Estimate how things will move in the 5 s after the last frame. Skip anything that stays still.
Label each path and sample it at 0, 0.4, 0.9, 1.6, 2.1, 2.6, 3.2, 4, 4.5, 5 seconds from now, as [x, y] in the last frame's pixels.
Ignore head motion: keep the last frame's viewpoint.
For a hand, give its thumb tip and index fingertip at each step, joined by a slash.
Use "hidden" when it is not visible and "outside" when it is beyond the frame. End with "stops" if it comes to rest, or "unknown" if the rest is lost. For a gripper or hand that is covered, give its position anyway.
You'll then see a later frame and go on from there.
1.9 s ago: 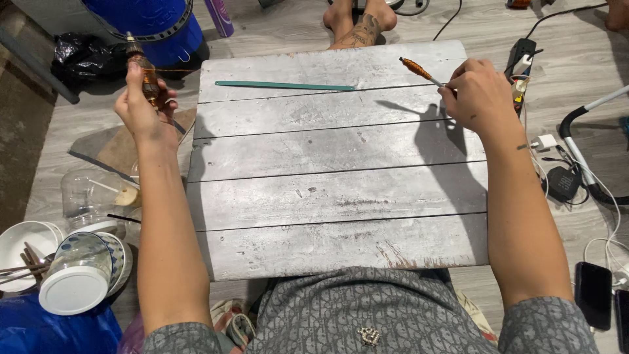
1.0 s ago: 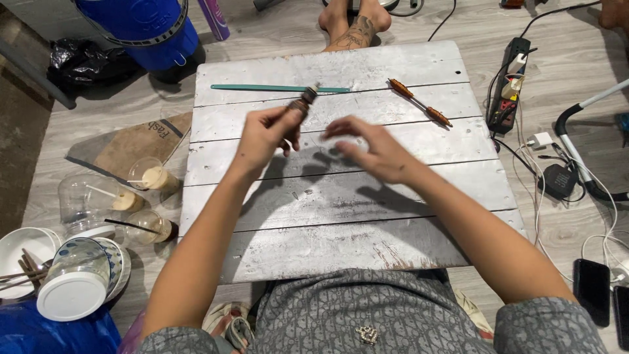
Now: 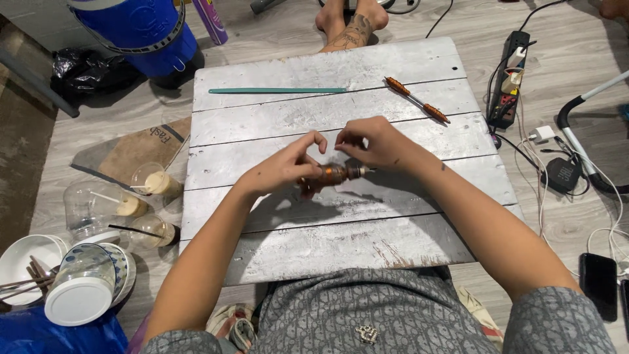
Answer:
copper-wound motor armature: [331, 175] [315, 150] [321, 156] [328, 177] [335, 178] [336, 181] [323, 156] [324, 144] [332, 153] [343, 196]
left hand: [316, 171]/[319, 153] [309, 142]/[306, 137] [305, 151]/[307, 135] [327, 170]/[328, 161] [338, 180]/[337, 182] [340, 181]/[342, 187] [324, 142]/[336, 158] [320, 139]/[336, 139] [327, 158]/[344, 153] [344, 204]/[340, 175]
right hand: [339, 150]/[341, 144] [332, 162]/[337, 156] [334, 161]/[330, 157] [338, 166]/[338, 160] [343, 156]/[343, 152] [339, 151]/[340, 144] [336, 150]/[339, 147] [344, 143]/[346, 136] [347, 146]/[351, 142] [346, 155]/[342, 147]

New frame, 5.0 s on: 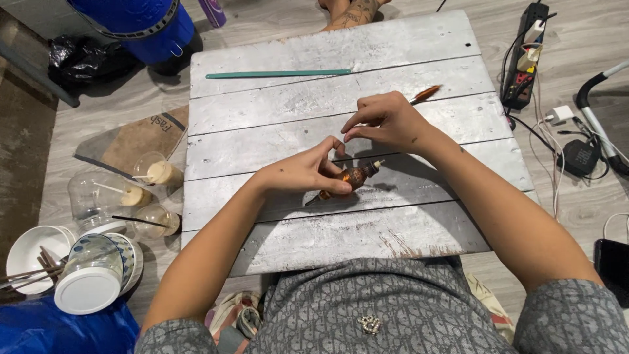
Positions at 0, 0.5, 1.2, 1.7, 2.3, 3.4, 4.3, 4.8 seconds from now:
copper-wound motor armature: [347, 180] [327, 157] [331, 146] [314, 128] [274, 100] [194, 83] [125, 82] [235, 85]
pen-like spool wound with copper wire: [410, 102] [410, 102] [410, 102] [410, 102] [361, 127] [406, 94] [433, 84] [422, 84]
left hand: [348, 188]/[344, 158] [341, 149]/[345, 155] [337, 154]/[340, 152] [320, 122]/[323, 125] [279, 93]/[283, 97] [206, 75]/[207, 82] [134, 73]/[137, 76] [241, 78]/[249, 87]
right hand: [350, 137]/[346, 129] [344, 146]/[342, 140] [357, 157]/[336, 149] [347, 151]/[328, 137] [365, 131]/[356, 124] [420, 100]/[414, 96] [445, 90]/[445, 86] [434, 93]/[435, 92]

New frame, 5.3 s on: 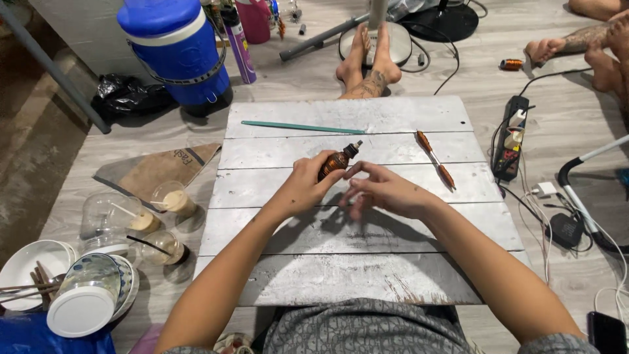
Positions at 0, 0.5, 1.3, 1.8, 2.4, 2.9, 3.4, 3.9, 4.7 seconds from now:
copper-wound motor armature: [333, 164] [345, 182] [352, 208] [325, 162] [334, 166] [355, 201] [339, 162] stops
left hand: [344, 172]/[338, 156] [347, 190]/[355, 183] [353, 217]/[345, 190] [330, 167]/[316, 155] [331, 167]/[341, 167] [361, 211]/[350, 186] [345, 169]/[344, 151] [341, 169]/[342, 154] [336, 158]/[343, 162]
right hand: [353, 180]/[344, 181] [354, 193]/[349, 193] [362, 191]/[356, 185] [346, 193]/[347, 179] [356, 177]/[359, 183] [364, 184]/[362, 182] [354, 181]/[359, 184] [359, 183]/[360, 185] [358, 173]/[359, 177]

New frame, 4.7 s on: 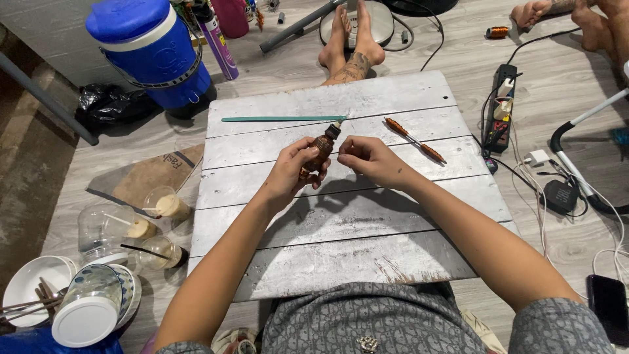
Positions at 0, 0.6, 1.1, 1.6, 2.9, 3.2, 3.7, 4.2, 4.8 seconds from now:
copper-wound motor armature: [318, 151] [337, 189] [320, 159] [326, 161] [321, 154] [321, 155] [322, 159] [338, 191] [323, 178]
left hand: [315, 147]/[323, 150] [342, 198]/[331, 176] [325, 165]/[322, 163] [327, 158]/[336, 160] [326, 163]/[318, 148] [324, 165]/[319, 146] [322, 166]/[321, 157] [334, 200]/[336, 184] [334, 184]/[322, 166]
right hand: [341, 159]/[343, 163] [342, 169]/[343, 163] [338, 170]/[342, 160] [345, 166]/[348, 157] [340, 166]/[339, 164] [341, 174]/[339, 172] [340, 174]/[340, 174] [345, 184]/[340, 180] [336, 179]/[336, 175]

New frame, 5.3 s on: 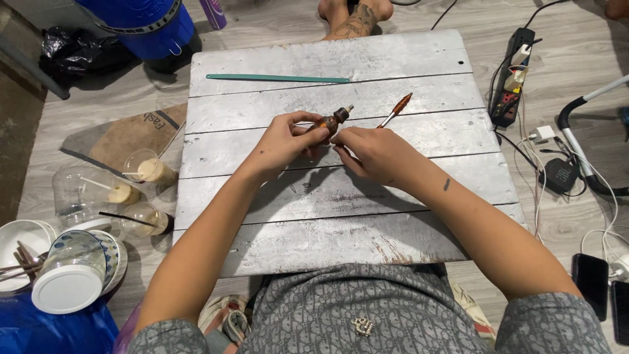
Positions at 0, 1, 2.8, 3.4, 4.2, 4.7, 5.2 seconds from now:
copper-wound motor armature: [323, 129] [253, 81] [175, 111] [172, 97] [171, 90] [170, 83] [170, 90]
pen-like spool wound with copper wire: [387, 120] [377, 114] [371, 109] stops
small white plank-pattern table: [334, 145] [334, 145] [313, 152] [327, 147] [337, 133] [333, 135] [333, 139]
left hand: [325, 134]/[325, 123] [256, 80]/[267, 85] [170, 96]/[181, 100] [160, 84]/[174, 89] [165, 73]/[175, 78] [159, 69]/[172, 73] [156, 74]/[171, 80]
right hand: [338, 154]/[339, 146] [371, 119]/[367, 110] [446, 74]/[467, 75] [455, 65]/[462, 61] [457, 58]/[463, 59] [458, 59]/[472, 53] [456, 59]/[469, 52]

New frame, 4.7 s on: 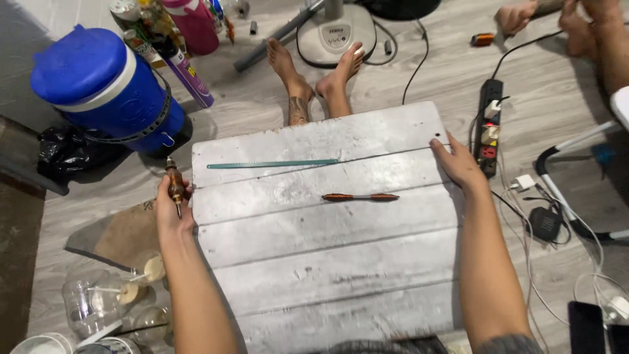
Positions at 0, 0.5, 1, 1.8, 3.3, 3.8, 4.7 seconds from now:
copper-wound motor armature: [175, 184] [175, 192] [177, 196] [152, 212] [290, 215] [315, 239] [292, 220]
pen-like spool wound with copper wire: [361, 198] [361, 198] [361, 198] [389, 171] [412, 193] stops
small white plank-pattern table: [329, 228] [331, 242] [337, 252] stops
left hand: [163, 175]/[176, 175] [162, 182]/[175, 181] [171, 188]/[181, 189] [135, 203]/[152, 208] [301, 222]/[298, 201] [313, 244]/[305, 227] [285, 228]/[283, 212]
right hand: [431, 142]/[444, 129] [430, 144]/[441, 129] [420, 155]/[424, 132] [390, 179]/[373, 169] [309, 225]/[307, 222] [320, 216]/[318, 209] [308, 240]/[311, 234]

